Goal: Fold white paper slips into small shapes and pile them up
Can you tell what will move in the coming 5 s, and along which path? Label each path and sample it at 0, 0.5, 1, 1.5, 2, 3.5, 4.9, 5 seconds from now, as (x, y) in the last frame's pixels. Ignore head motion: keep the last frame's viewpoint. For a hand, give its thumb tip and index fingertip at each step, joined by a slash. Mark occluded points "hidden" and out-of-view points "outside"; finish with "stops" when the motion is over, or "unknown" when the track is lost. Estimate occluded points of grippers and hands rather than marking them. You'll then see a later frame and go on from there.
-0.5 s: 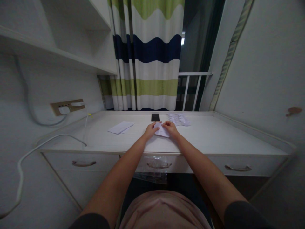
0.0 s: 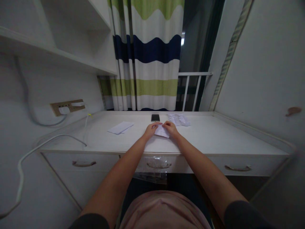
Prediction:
left hand: (159, 126)/(162, 124) (161, 127)/(162, 124) (161, 129)/(159, 125) (160, 126)/(160, 126) (161, 127)/(158, 128) (163, 129)/(158, 132) stops

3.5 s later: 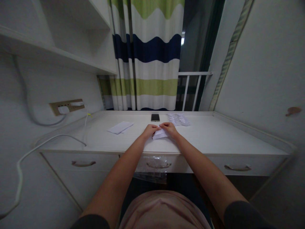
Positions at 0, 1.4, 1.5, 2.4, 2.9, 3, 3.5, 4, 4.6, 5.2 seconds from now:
white paper slip: (160, 133) (160, 133) (160, 133) (160, 131) (161, 129) (161, 129) (162, 128) (162, 128) (163, 131) (159, 123)
left hand: (162, 129)/(158, 132) (163, 130)/(158, 133) (163, 130)/(158, 133) (162, 127)/(159, 132) (161, 126)/(159, 131) (161, 126)/(159, 131) (161, 125)/(160, 127) (160, 125)/(160, 124) (163, 130)/(164, 129) (157, 123)/(157, 123)
right hand: (159, 125)/(159, 128) (159, 125)/(159, 129) (159, 126)/(159, 129) (160, 124)/(160, 127) (162, 123)/(162, 125) (162, 123)/(162, 125) (163, 122)/(163, 124) (164, 121)/(163, 124) (161, 123)/(162, 126) (163, 121)/(161, 120)

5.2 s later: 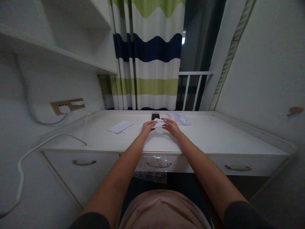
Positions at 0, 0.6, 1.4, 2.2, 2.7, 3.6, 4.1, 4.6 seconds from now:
right hand: (163, 120)/(162, 119) (163, 120)/(161, 118) (163, 121)/(161, 118) (162, 121)/(161, 118) (163, 125)/(161, 120) (159, 127)/(158, 126) (160, 124)/(160, 126) (161, 123)/(162, 125)

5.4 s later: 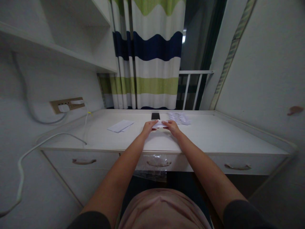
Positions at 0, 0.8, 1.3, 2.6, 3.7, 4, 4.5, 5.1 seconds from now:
left hand: (158, 120)/(159, 122) (160, 123)/(160, 119) (160, 123)/(160, 119) (160, 127)/(159, 121) (158, 125)/(157, 120) stops

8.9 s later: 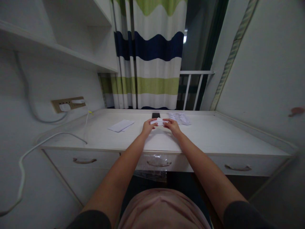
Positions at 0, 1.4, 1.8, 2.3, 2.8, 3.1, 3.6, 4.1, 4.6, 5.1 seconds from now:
left hand: (158, 123)/(157, 119) (157, 123)/(157, 122) (158, 122)/(158, 121) (158, 122)/(158, 122) (158, 121)/(157, 123) (158, 120)/(157, 124) (159, 120)/(156, 127) (159, 120)/(158, 126) stops
right hand: (162, 123)/(163, 120) (164, 122)/(164, 122) (164, 121)/(164, 121) (164, 119)/(164, 120) (165, 118)/(164, 121) (166, 118)/(164, 120) (168, 117)/(165, 121) (168, 116)/(166, 120) (165, 119)/(163, 122) (162, 122)/(162, 123)

